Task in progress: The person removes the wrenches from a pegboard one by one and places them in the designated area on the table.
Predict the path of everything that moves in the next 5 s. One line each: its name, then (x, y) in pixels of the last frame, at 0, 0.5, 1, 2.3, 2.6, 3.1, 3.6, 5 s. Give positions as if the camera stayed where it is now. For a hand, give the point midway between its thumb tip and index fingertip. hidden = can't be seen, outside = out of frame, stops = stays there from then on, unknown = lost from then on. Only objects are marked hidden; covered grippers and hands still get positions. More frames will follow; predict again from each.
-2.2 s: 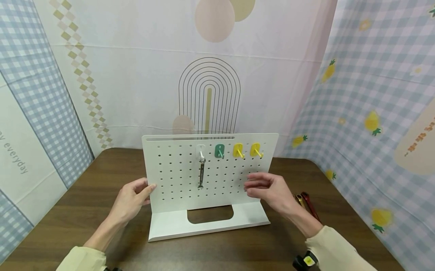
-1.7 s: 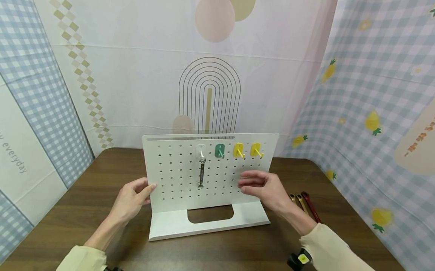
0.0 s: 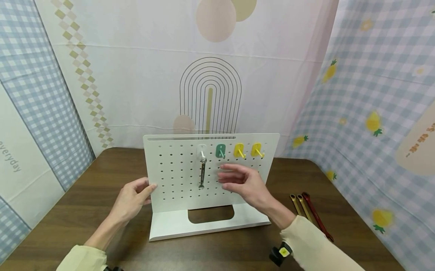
right hand: (222, 176) (218, 175) (212, 175) (200, 177) stops

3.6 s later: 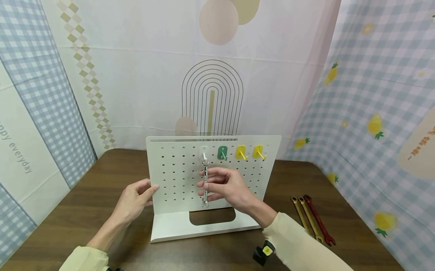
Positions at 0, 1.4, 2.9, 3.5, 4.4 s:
small silver combination wrench: (205, 184) (208, 183) (229, 193) (237, 195) (246, 198)
right hand: (202, 181) (205, 180) (227, 188) (234, 190) (244, 193)

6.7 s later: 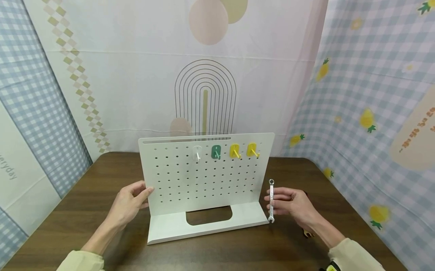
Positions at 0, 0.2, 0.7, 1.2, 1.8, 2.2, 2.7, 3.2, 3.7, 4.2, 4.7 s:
small silver combination wrench: (271, 201) (273, 202) (277, 205) (281, 207) (286, 211) (288, 213) stops
right hand: (269, 198) (270, 199) (274, 201) (278, 202) (283, 206) (286, 207) (289, 209) stops

